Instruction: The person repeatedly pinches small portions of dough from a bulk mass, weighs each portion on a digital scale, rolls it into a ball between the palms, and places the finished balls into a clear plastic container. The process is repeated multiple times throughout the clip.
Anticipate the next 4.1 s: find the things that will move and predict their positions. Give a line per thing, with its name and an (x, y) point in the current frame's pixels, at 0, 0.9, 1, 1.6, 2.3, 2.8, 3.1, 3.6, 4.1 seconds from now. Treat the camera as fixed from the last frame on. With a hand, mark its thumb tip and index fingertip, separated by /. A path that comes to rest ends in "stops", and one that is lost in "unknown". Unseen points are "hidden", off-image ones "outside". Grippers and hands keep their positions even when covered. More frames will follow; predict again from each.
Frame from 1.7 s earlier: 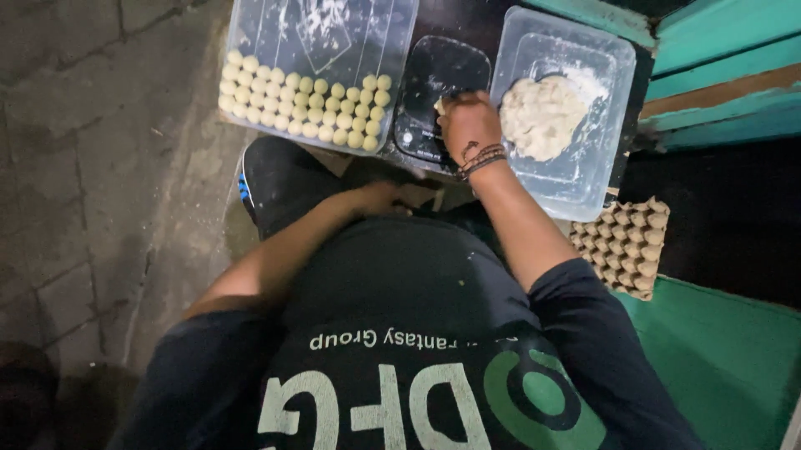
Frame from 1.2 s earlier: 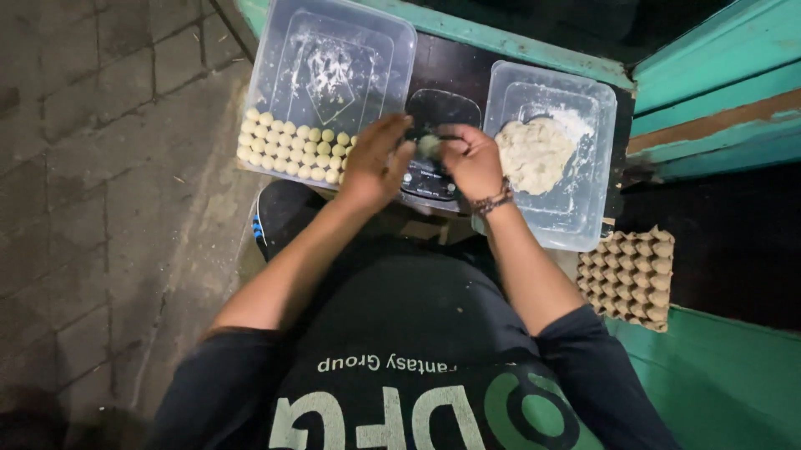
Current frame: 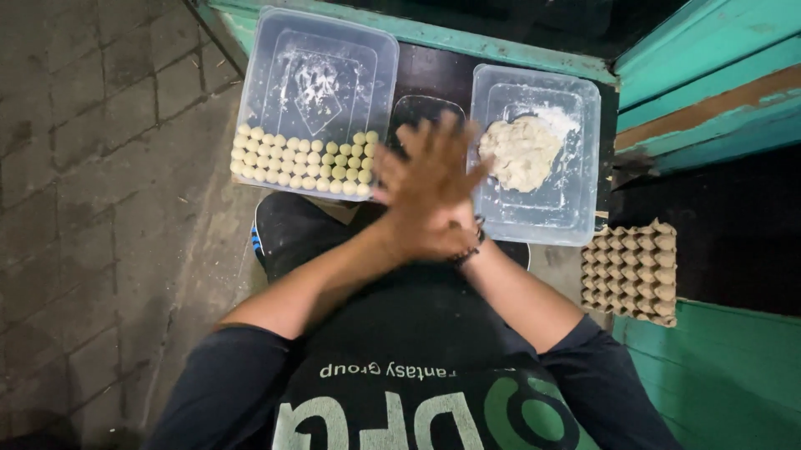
left hand: (488, 246)/(497, 158) (508, 246)/(513, 177) (497, 243)/(509, 167) (491, 242)/(508, 171) (483, 206)/(475, 126) (459, 190)/(452, 105) (473, 204)/(465, 112) (489, 244)/(503, 156) (480, 199)/(472, 128)
right hand: (491, 121)/(423, 97) (528, 144)/(459, 101) (518, 150)/(445, 122) (512, 161)/(451, 114) (491, 244)/(507, 159) (488, 155)/(421, 133) (471, 153)/(402, 132) (514, 140)/(442, 108) (472, 165)/(446, 131)

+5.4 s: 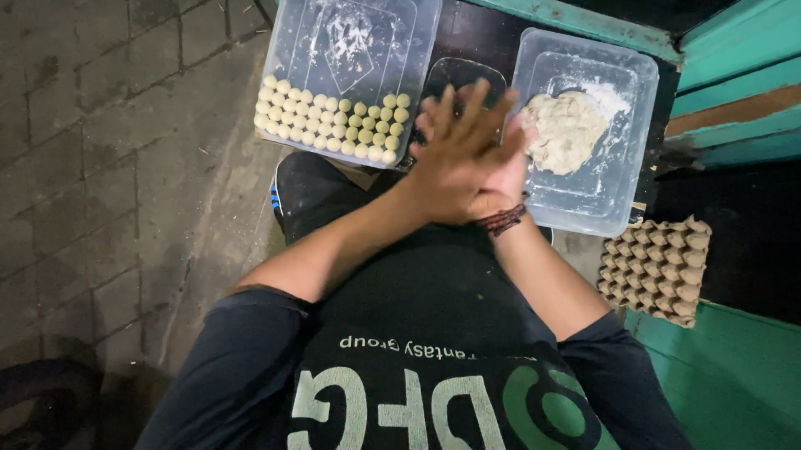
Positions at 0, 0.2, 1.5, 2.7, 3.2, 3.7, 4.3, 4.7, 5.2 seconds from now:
small dough ball: hidden hidden hidden hidden hidden hidden hidden (550, 123) (461, 123)
left hand: (512, 184)/(526, 117) (480, 152)/(469, 63) (377, 96)/(377, 106) (495, 206)/(488, 214) (492, 224)/(505, 207) (499, 219)/(509, 201) (495, 221)/(502, 212) (503, 215)/(514, 197) (467, 225)/(462, 230)
right hand: (519, 120)/(469, 92) (446, 156)/(434, 123) (616, 154)/(601, 152) (580, 127)/(573, 134) (557, 141)/(555, 125) (596, 138)/(594, 127) (559, 129)/(570, 136) (553, 113)/(556, 107) (463, 120)/(469, 112)

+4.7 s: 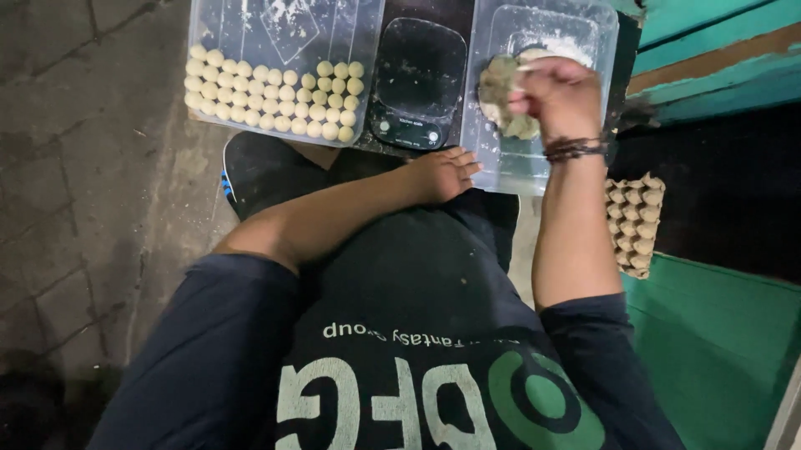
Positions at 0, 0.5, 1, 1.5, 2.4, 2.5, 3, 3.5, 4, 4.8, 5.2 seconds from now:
small dough ball: (516, 85) (422, 87) (425, 87) (425, 87) (422, 91) (424, 89) (427, 84) hidden hidden hidden hidden
left hand: (471, 184)/(482, 164) (435, 197)/(430, 202) (395, 200)/(405, 193) (395, 198)/(400, 192) (395, 195)/(401, 190) (395, 194)/(398, 192) (389, 147)/(391, 151) (412, 62)/(421, 39) (498, 153)/(498, 93) (515, 211)/(532, 128) (505, 220)/(549, 129)
right hand: (518, 73)/(522, 67) (424, 84)/(430, 74) (491, 75)/(489, 59) (488, 75)/(499, 68) (442, 90)/(422, 86) (453, 90)/(429, 80) (433, 87)/(422, 73) (403, 104)/(410, 125) (541, 58)/(447, 29) (529, 77)/(456, 28) (485, 165)/(449, 88)

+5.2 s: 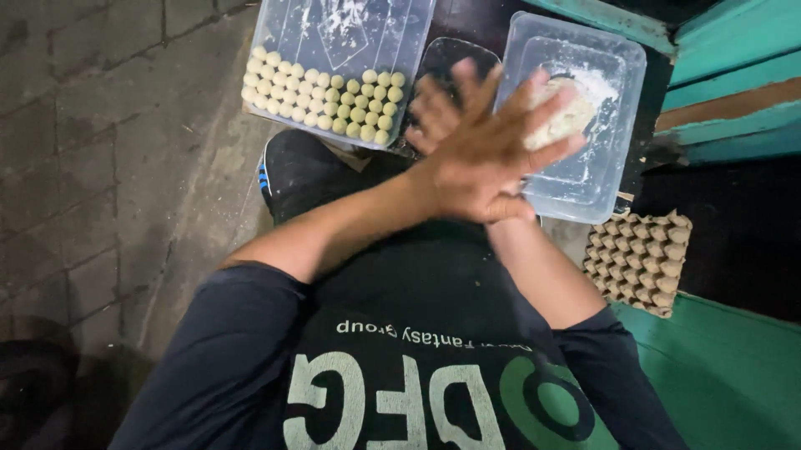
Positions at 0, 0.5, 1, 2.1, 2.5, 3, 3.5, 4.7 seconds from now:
left hand: (529, 225)/(578, 140) (533, 162)/(539, 77) (539, 223)/(547, 144) (529, 161)/(531, 78) (514, 147)/(512, 66) (516, 202)/(549, 119) (512, 147)/(508, 69) (489, 110)/(477, 28)
right hand: (515, 168)/(490, 93) (542, 123)/(485, 63) (531, 120)/(466, 66) (586, 91)/(512, 53) (555, 97)/(484, 86) (539, 122)/(483, 58) (526, 100)/(458, 64) (448, 130)/(453, 148)

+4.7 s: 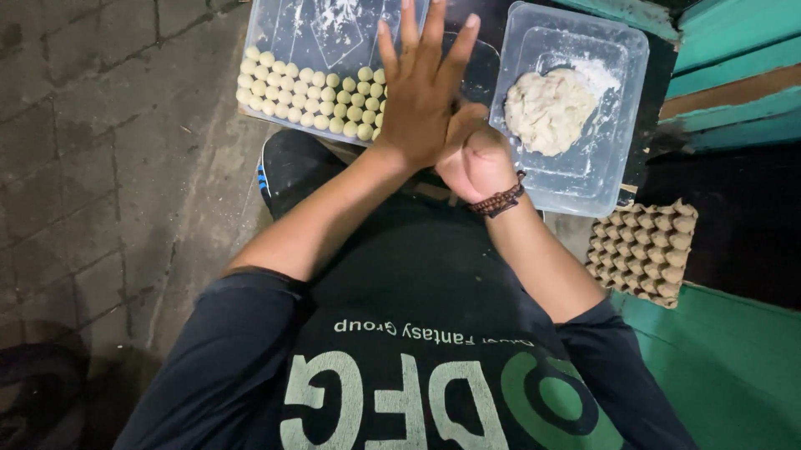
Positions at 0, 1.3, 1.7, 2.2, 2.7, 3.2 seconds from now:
left hand: (489, 107)/(475, 23) (358, 72)/(353, 73) (353, 74)/(358, 55) (416, 120)/(417, 105) (419, 136)/(423, 127) (410, 149)/(416, 137)
right hand: (447, 130)/(452, 148) (616, 128)/(598, 122) (571, 135)/(568, 120) (557, 108)/(557, 103) (561, 122)/(553, 100) (588, 110)/(571, 109)

